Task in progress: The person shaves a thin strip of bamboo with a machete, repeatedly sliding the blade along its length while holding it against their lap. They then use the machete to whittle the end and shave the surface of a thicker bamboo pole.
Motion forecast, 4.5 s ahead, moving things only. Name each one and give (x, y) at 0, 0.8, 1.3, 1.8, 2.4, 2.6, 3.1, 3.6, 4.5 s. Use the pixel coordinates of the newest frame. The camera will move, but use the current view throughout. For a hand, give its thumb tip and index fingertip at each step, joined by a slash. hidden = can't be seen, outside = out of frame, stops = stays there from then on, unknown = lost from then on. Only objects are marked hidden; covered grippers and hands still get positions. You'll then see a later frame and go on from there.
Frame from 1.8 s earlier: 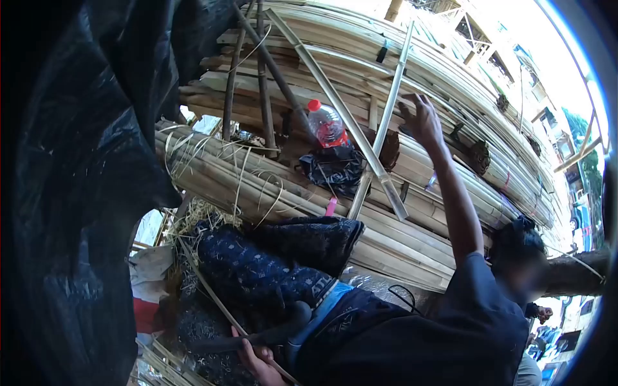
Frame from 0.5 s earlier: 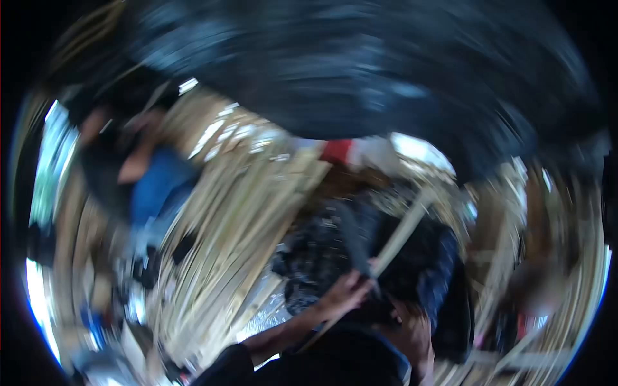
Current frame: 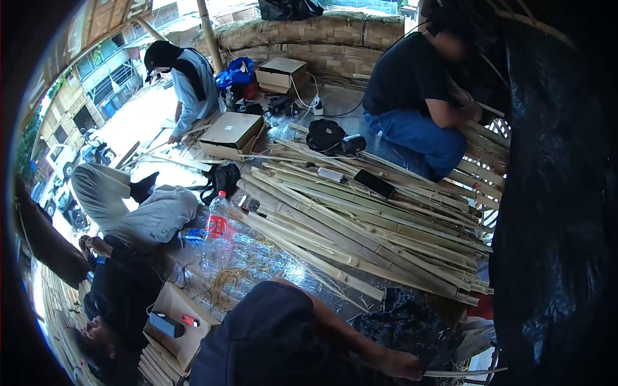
thin bamboo strip: (424, 376) (430, 354) (417, 365) (457, 359) (490, 380) (493, 381) (503, 370) (480, 367) (479, 368)
machete with dark handle: outside outside (468, 366) (417, 341) (473, 365) (484, 373) (485, 363) (437, 347) (436, 351)

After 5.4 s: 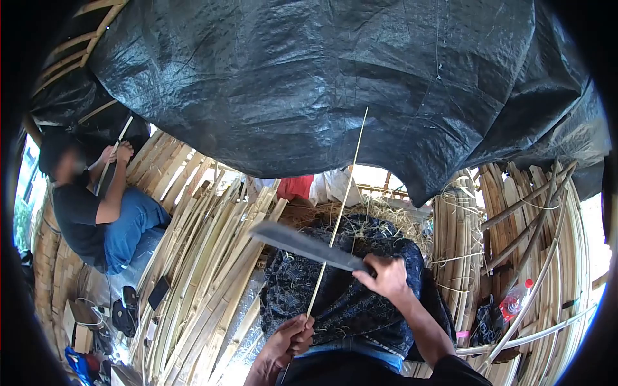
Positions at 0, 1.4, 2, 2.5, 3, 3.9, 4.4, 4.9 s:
thin bamboo strip: (335, 232) (343, 230) (342, 245) (345, 247) (348, 247) (330, 250) (332, 245) (331, 244)
machete with dark handle: (321, 252) (308, 268) (332, 220) (356, 199) (388, 187) (295, 290) (286, 297) (336, 218)
left hand: (304, 317)/(308, 328) (301, 324)/(301, 338) (299, 331)/(299, 345) (300, 332)/(302, 344) (297, 337)/(299, 348) (309, 310)/(316, 313) (305, 307)/(310, 321) (298, 319)/(303, 335)
right hand: (354, 272)/(368, 264) (348, 282)/(368, 273) (361, 256)/(378, 252) (373, 242)/(387, 244) (395, 228)/(400, 232) (329, 308)/(343, 298) (322, 317)/(336, 308) (355, 261)/(373, 257)

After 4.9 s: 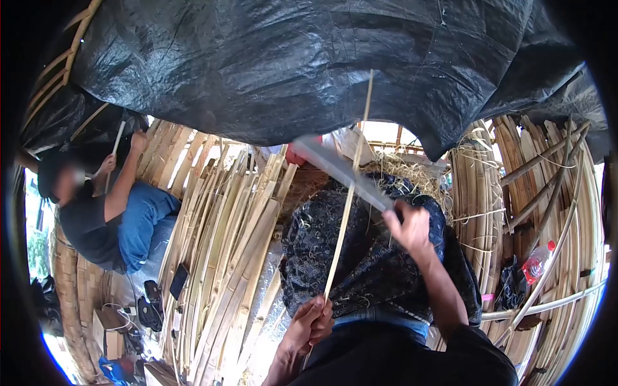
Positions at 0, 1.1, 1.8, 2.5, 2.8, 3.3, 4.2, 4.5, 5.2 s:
thin bamboo strip: (348, 207) (375, 198) (379, 201) (369, 185) (363, 182) (360, 180) (377, 189) (372, 186) (389, 186)
machete with dark handle: (350, 179) (335, 225) (420, 130) (375, 181) (340, 209) (349, 193) (373, 153) (426, 135) (354, 186)
left hand: (319, 293)/(326, 309) (338, 295)/(340, 313) (326, 315)/(336, 313) (328, 296)/(333, 300) (324, 294)/(330, 295) (327, 295)/(334, 293) (339, 314)/(339, 323) (331, 308)/(338, 314) (337, 315)/(341, 306)
right hand: (375, 223)/(392, 218) (374, 248)/(389, 238) (431, 175)/(432, 186) (401, 217)/(404, 216) (376, 242)/(388, 229) (383, 229)/(397, 218) (412, 181)/(419, 174) (436, 180)/(432, 187) (397, 218)/(414, 207)

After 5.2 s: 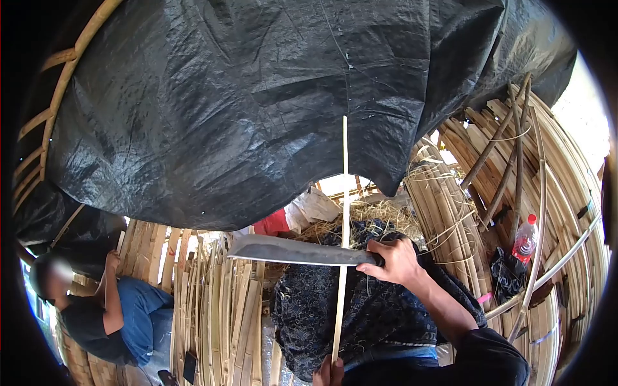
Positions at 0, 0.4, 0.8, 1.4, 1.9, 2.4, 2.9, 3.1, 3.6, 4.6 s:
thin bamboo strip: (346, 241) (350, 254) (351, 260) (351, 259) (357, 261) (349, 264) (331, 265) (330, 265) (332, 278) (319, 271)
machete with dark handle: (309, 254) (334, 218) (321, 243) (321, 232) (327, 220) (330, 218) (323, 234) (333, 223) (359, 197) (373, 183)
left hand: (332, 366)/(336, 358) (337, 365)/(334, 360) (339, 364)/(334, 359) (338, 364)/(332, 360) (337, 364)/(332, 360) (328, 363)/(326, 358) (309, 366)/(312, 360) (305, 368)/(308, 361) (303, 368)/(308, 361) (304, 372)/(311, 367)
right hand: (356, 270)/(372, 253) (373, 241)/(389, 233) (363, 256)/(379, 244) (358, 252)/(375, 241) (361, 247)/(380, 237) (364, 242)/(381, 232) (367, 241)/(379, 235) (372, 238)/(389, 233) (381, 218)/(400, 216) (393, 204)/(390, 233)

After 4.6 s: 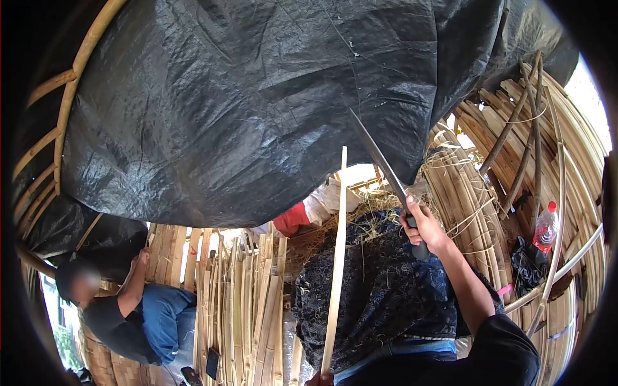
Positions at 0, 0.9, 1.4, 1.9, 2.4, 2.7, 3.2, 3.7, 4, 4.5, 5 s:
thin bamboo strip: (338, 265) (331, 302) (339, 279) (335, 295) (335, 291) (330, 301) (331, 301) (329, 303) (328, 305) (330, 324) (328, 328)
machete with dark handle: (388, 174) (389, 203) (330, 248) (330, 237) (327, 242) (322, 250) (313, 258) (313, 326) (313, 325) (310, 311) (313, 309)
left hand: (323, 367)/(331, 361) (316, 324)/(343, 330) (342, 323)/(356, 313) (327, 345)/(344, 344) (326, 337)/(343, 342) (328, 337)/(336, 337) (330, 341)/(343, 344) (329, 333)/(336, 342) (328, 339)/(334, 348) outside outside
right hand: (410, 196)/(408, 225) (398, 234)/(394, 257) (361, 287)/(362, 283) (336, 285)/(342, 285) (338, 292)/(339, 290) (337, 296)/(339, 295) (335, 288)/(345, 293) (343, 327)/(356, 314) (346, 327)/(359, 314) (340, 317)/(357, 308) (340, 317)/(356, 306)

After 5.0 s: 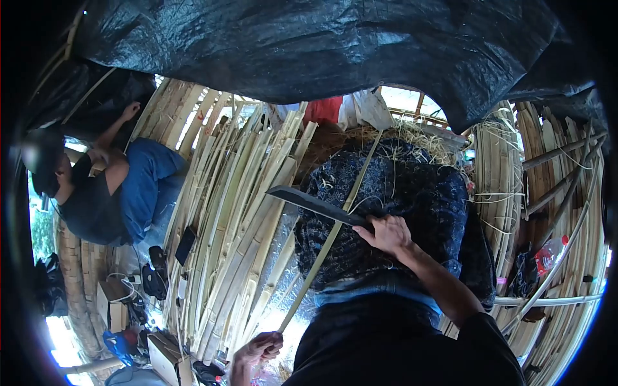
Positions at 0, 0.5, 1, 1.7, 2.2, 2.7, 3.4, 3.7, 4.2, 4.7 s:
thin bamboo strip: (332, 236) (330, 232) (331, 229) (339, 200) (347, 200) (339, 211) (343, 201) (343, 192) (339, 184) (348, 182)
machete with dark handle: (326, 209) (330, 217) (343, 185) (314, 225) (320, 231) (339, 200) (364, 150) (348, 202) (405, 128) (320, 213)
left hand: (275, 336)/(275, 345) (280, 329)/(280, 341) (282, 328)/(281, 340) (323, 253)/(317, 256) (329, 251)/(324, 245) (320, 281)/(318, 278) (317, 286)/(318, 284) (318, 286)/(322, 282) (316, 284)/(321, 289) (330, 252)/(337, 263)
right hand: (354, 229)/(371, 224) (359, 224)/(377, 215) (370, 201)/(387, 199) (345, 240)/(362, 232) (348, 246)/(365, 235) (363, 219)/(384, 216) (385, 178)/(400, 173) (380, 199)/(396, 188) (430, 161)/(435, 170) (362, 233)/(374, 226)

